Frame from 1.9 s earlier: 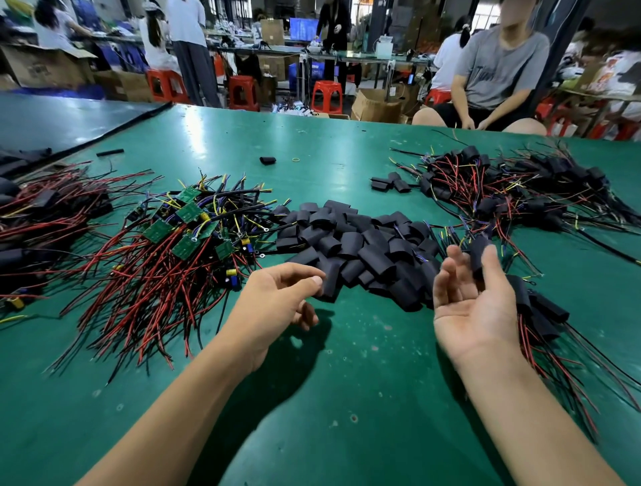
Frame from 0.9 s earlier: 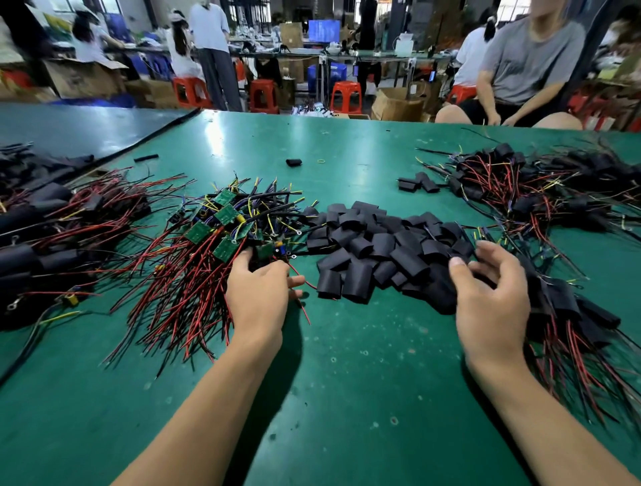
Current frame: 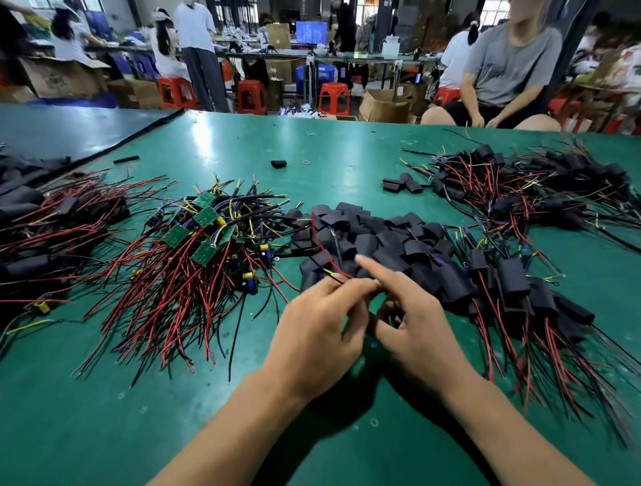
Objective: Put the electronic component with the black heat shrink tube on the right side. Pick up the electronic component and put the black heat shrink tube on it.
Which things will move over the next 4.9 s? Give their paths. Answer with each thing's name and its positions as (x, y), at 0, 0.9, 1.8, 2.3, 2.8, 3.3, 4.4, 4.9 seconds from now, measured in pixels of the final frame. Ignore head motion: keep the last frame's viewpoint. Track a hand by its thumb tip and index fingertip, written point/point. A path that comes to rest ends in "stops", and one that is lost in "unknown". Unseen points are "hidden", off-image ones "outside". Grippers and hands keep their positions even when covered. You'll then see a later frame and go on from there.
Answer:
small circuit board with wires: (367, 295) (363, 283) (299, 263) (304, 265) (294, 267) (288, 264) (331, 266) (365, 275)
black heat shrink tube: hidden hidden hidden (402, 293) (436, 263) (421, 274) (410, 262) (400, 279)
left hand: (361, 298)/(377, 280) (347, 278)/(361, 277) (298, 261)/(291, 256) (302, 262)/(295, 258) (293, 271)/(286, 260) (286, 268)/(279, 259) (329, 270)/(325, 263) (355, 285)/(350, 273)
right hand: (368, 314)/(357, 264) (375, 295)/(369, 267) (408, 293)/(425, 259) (392, 298)/(395, 279) (436, 258)/(435, 246) (409, 264)/(408, 273) (398, 271)/(407, 280) (385, 278)/(375, 266)

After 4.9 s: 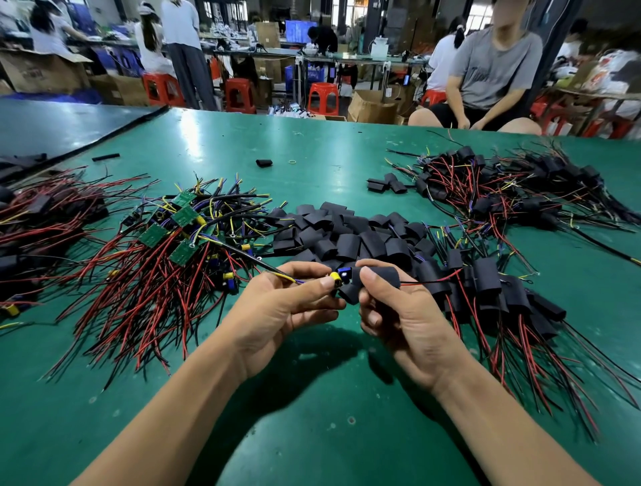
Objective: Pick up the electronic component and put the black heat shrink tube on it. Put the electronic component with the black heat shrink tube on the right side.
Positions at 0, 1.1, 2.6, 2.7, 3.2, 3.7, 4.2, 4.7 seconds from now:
small circuit board with wires: (343, 276) (350, 280) (354, 284) (354, 285) (357, 286) (469, 247) (466, 260) (466, 260)
black heat shrink tube: (377, 280) (370, 280) (357, 284) (357, 285) (359, 286) (469, 247) (466, 260) (466, 260)
left hand: (332, 285)/(328, 274) (334, 285)/(334, 283) (344, 279)/(339, 284) (345, 280)/(339, 283) (351, 280)/(343, 277) (317, 271)/(316, 282) (265, 268)/(253, 256) (239, 260)/(208, 236)
right hand: (361, 279)/(353, 267) (361, 270)/(363, 291) (359, 264)/(331, 289) (358, 268)/(329, 291) (363, 262)/(325, 287) (488, 247)/(434, 232) (371, 277)/(371, 279) (360, 310)/(371, 286)

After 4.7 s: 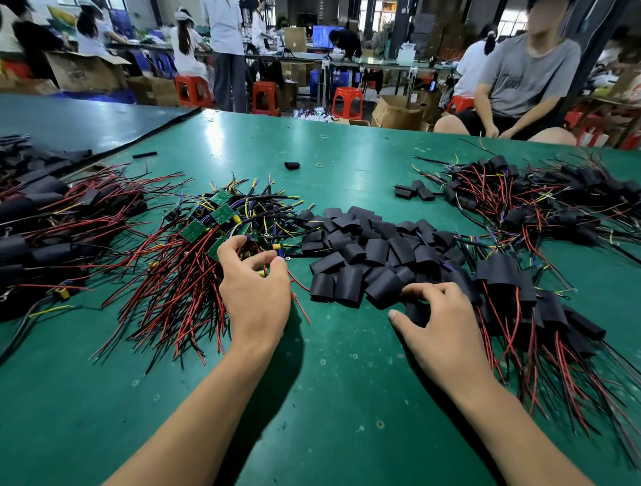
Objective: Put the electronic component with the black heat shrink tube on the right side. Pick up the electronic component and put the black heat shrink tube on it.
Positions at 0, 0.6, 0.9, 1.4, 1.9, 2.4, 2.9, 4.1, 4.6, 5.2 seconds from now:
small circuit board with wires: (268, 260) (271, 256) (270, 266) (278, 271) (290, 286) (310, 302) (320, 274) (328, 253) (320, 258) (311, 255)
black heat shrink tube: (417, 312) (412, 314) (411, 313) (411, 313) (404, 311) (394, 313) (399, 295) (397, 295) (424, 275) (436, 259)
left hand: (275, 258)/(247, 233) (286, 268)/(279, 263) (289, 267)/(263, 244) (290, 269)/(277, 258) (303, 284)/(303, 290) (336, 291)/(314, 293) (332, 259)/(322, 262) (324, 252)/(330, 242) (311, 263)/(315, 254) (303, 260)/(307, 257)
right hand: (389, 314)/(401, 291) (390, 314)/(399, 285) (388, 313)/(397, 285) (387, 315)/(395, 288) (393, 320)/(394, 285) (383, 323)/(386, 285) (394, 301)/(389, 281) (386, 302)/(391, 276) (415, 273)/(417, 266) (436, 259)/(431, 272)

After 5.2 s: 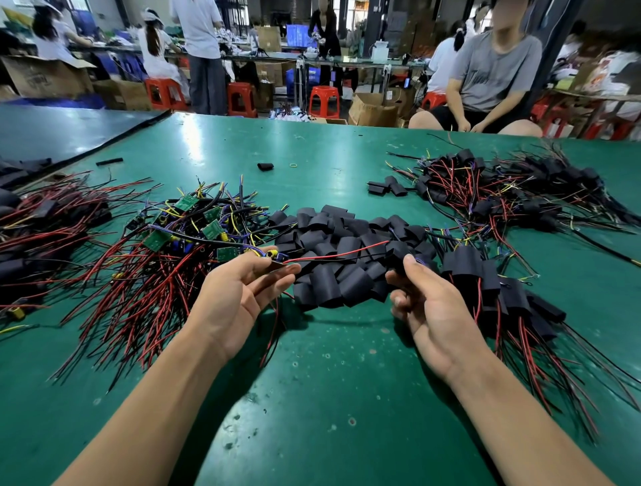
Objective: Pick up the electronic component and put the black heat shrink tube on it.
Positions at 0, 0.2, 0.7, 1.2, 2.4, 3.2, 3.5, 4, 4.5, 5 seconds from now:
small circuit board with wires: (277, 258) (279, 258) (279, 263) (319, 265) (347, 278) (347, 276) (348, 275) (348, 276) (347, 282) (345, 279)
black heat shrink tube: (398, 256) (396, 257) (398, 257) (374, 269) (380, 274) (366, 278) (362, 277) (362, 276) stops
left hand: (270, 264)/(273, 261) (270, 265)/(274, 260) (270, 269)/(272, 263) (315, 279)/(310, 261) (322, 264)/(335, 286) (333, 282)/(329, 276) (336, 284)/(331, 275) (343, 283)/(336, 275) (336, 291)/(331, 276) (330, 286)/(330, 273)
right hand: (401, 255)/(395, 268) (403, 253)/(393, 270) (403, 252)/(397, 267) (372, 276)/(359, 260) (374, 268)/(360, 268) (369, 264)/(351, 285) (367, 267)/(344, 288) (356, 281)/(338, 268) (359, 275)/(339, 268) (359, 274)/(346, 267)

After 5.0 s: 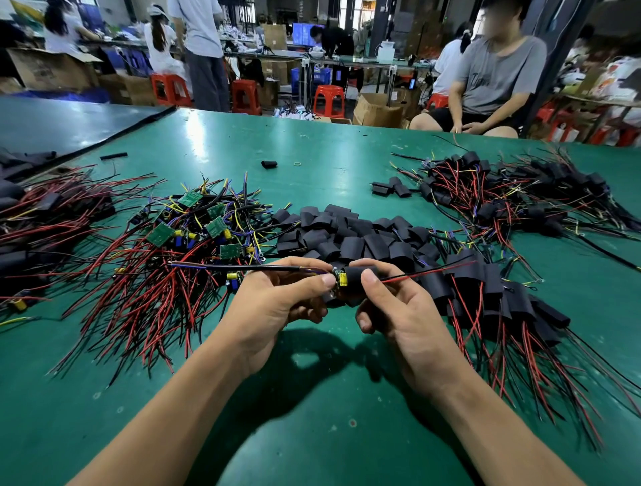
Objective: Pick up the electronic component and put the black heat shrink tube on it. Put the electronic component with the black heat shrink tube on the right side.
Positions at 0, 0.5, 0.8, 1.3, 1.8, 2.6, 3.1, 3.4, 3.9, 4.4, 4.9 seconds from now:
small circuit board with wires: (349, 280) (353, 279) (356, 285) (357, 283) (358, 285) (354, 279) (356, 278) (361, 280) (357, 285) (355, 284) (398, 244)
black heat shrink tube: (362, 280) (364, 278) (368, 284) (373, 283) (366, 284) (357, 279) (358, 278) (363, 280) (358, 285) (356, 284) (398, 244)
left hand: (334, 286)/(334, 273) (345, 290)/(345, 281) (351, 300)/(343, 282) (346, 295)/(347, 283) (351, 300)/(344, 288) (349, 289)/(340, 278) (344, 285)/(338, 274) (343, 285)/(343, 282) (343, 292)/(343, 279) (345, 284)/(354, 268) (306, 265)/(309, 259)
right hand: (363, 274)/(350, 267) (375, 265)/(365, 278) (371, 268)/(361, 280) (358, 280)/(358, 277) (350, 282)/(348, 284) (377, 260)/(335, 264) (376, 261)/(334, 266) (385, 261)/(337, 276) (376, 260)/(336, 293) (369, 261)/(337, 289) (404, 254)/(380, 253)

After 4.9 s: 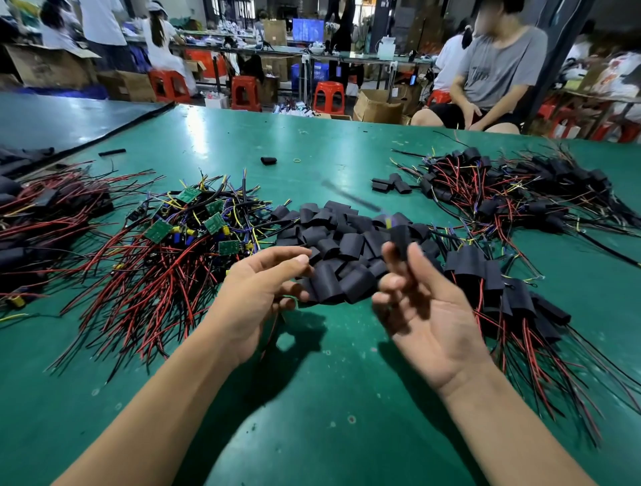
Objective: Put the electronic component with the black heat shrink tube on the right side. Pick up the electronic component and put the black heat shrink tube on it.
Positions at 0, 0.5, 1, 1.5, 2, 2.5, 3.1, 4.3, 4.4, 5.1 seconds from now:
small circuit board with wires: (399, 240) (487, 267) stops
black heat shrink tube: (399, 240) (487, 267) stops
small circuit board with wires: hidden (262, 280) (270, 275) (275, 276) (282, 288) (304, 284) (359, 305) (285, 271) (282, 270) (276, 266)
black heat shrink tube: (356, 282) (356, 282) (356, 282) (352, 287) (352, 306) (353, 310) (379, 310) (363, 309) (366, 305) (388, 281)
left hand: (307, 261)/(309, 255) (280, 275)/(261, 268) (289, 270)/(271, 254) (291, 271)/(278, 269) (293, 274)/(265, 262) (312, 269)/(295, 262) (355, 298)/(351, 284) (281, 258)/(275, 256) (278, 256)/(272, 254) (270, 252)/(265, 245)
right hand: (405, 250)/(380, 249) (456, 243)/(425, 261) (476, 253)/(461, 246) (357, 299)/(354, 265) (343, 314)/(352, 289) (341, 319)/(349, 293) (352, 313)/(358, 295) (351, 314)/(357, 291) (355, 309)/(359, 291) (380, 283)/(383, 269)

